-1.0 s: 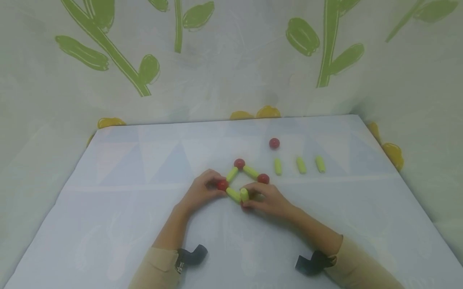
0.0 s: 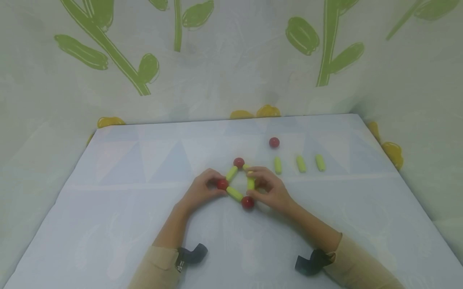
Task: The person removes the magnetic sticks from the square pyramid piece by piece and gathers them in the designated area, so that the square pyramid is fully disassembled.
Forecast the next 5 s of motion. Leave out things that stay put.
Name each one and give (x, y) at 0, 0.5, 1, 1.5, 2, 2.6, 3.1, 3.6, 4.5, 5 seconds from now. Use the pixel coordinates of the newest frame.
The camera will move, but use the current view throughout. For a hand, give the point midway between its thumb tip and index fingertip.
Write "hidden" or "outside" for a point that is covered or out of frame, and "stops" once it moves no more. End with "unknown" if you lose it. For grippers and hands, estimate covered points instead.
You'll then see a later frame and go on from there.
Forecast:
yellow-green magnetic stick: (251, 184) (265, 178) (300, 166) (336, 162) (339, 164) stops
red magnetic ball: (263, 178) (263, 178) (263, 178) (263, 178) (263, 178) (263, 178) (263, 178) (262, 177) (266, 170) (271, 160)
right hand: (247, 186) (261, 177) (297, 165) (333, 161) (337, 164) (343, 161) (307, 167) (255, 176) (259, 171) (264, 160)

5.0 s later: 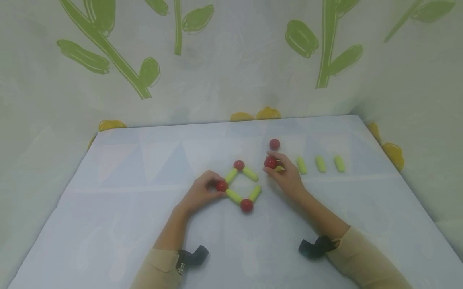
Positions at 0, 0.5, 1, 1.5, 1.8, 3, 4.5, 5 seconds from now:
red magnetic ball: (271, 162) (289, 146) (299, 139) (297, 143) stops
yellow-green magnetic stick: (250, 174) (250, 174) (250, 174) (250, 174) (250, 174) (249, 175) (263, 182) (283, 193)
yellow-green magnetic stick: (255, 193) (255, 193) (255, 193) (255, 193) (255, 193) (255, 193) (251, 198) (246, 198)
red magnetic ball: (239, 165) (239, 165) (239, 165) (239, 165) (239, 165) (239, 165) (232, 167) (227, 167)
red magnetic ball: (247, 206) (247, 206) (247, 206) (247, 206) (247, 206) (247, 206) (241, 209) (236, 209)
yellow-green magnetic stick: (231, 176) (231, 176) (231, 176) (231, 176) (231, 176) (231, 176) (225, 178) (219, 178)
yellow-green magnetic stick: (234, 196) (234, 196) (234, 196) (234, 196) (234, 196) (234, 196) (228, 199) (223, 200)
red magnetic ball: (221, 186) (221, 186) (222, 186) (221, 187) (221, 186) (221, 185) (216, 190) (211, 191)
left hand: (224, 189) (224, 189) (225, 189) (224, 189) (225, 189) (224, 188) (218, 192) (213, 193)
right hand: (264, 162) (285, 145) (296, 138) (295, 142) (295, 142) (245, 174) (260, 183) (281, 193)

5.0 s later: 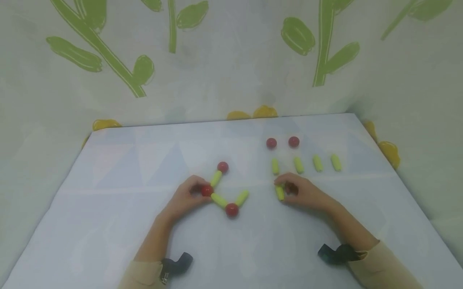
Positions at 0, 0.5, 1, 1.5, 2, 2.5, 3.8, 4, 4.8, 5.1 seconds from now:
yellow-green magnetic stick: (242, 197) (242, 198) (242, 198) (241, 198) (241, 199) (245, 192) (240, 193) (241, 193) (278, 185) (290, 187)
right hand: (278, 192) (278, 194) (265, 193) (238, 200) (236, 202) (243, 194) (235, 194) (237, 194) (275, 184) (288, 186)

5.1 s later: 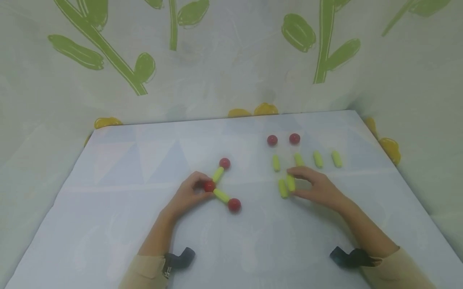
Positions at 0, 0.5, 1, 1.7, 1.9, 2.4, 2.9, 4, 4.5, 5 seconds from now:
yellow-green magnetic stick: (291, 183) (308, 188) stops
red magnetic ball: (225, 164) (225, 164) (225, 164) (228, 165) (231, 169) (232, 172) (237, 176) (244, 172) (278, 160) (312, 142)
red magnetic ball: (234, 205) (234, 205) (234, 205) (232, 209) (230, 213) (231, 217) (232, 213) stops
yellow-green magnetic stick: (218, 174) (218, 174) (218, 174) (220, 176) (222, 179) (223, 181) stops
right hand: (289, 183) (305, 189) (304, 189) (299, 180) (282, 179) (230, 175) (229, 177) (240, 171) (274, 159) (308, 140)

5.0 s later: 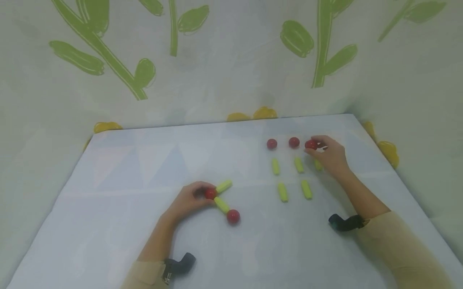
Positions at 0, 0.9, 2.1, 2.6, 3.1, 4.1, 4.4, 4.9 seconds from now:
red magnetic ball: (233, 217) (233, 217) (233, 217) (233, 219) (235, 219) (246, 214) (254, 202) (281, 176)
right hand: (307, 144) (312, 139) (268, 183) (228, 222) (229, 224) (238, 218) (248, 205) (276, 177)

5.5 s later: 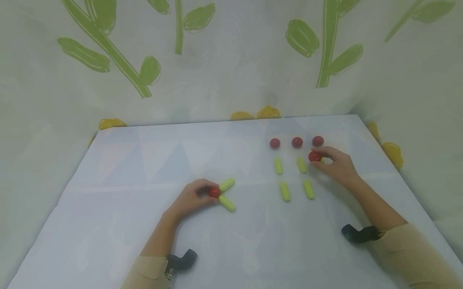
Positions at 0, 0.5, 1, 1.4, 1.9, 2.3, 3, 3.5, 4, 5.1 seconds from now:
red magnetic ball: (315, 157) (336, 141) stops
yellow-green magnetic stick: (227, 185) (227, 185) (227, 185) (227, 185) (229, 187) (233, 191) (233, 199) (232, 199) (241, 207) (287, 190)
yellow-green magnetic stick: (227, 204) (227, 204) (227, 204) (227, 204) (226, 205) (225, 209) (221, 213) (221, 213) (225, 210) (230, 203)
right hand: (312, 156) (333, 139) (335, 137) (339, 136) (344, 137) (306, 157) (233, 205) (231, 205) (235, 209) (284, 191)

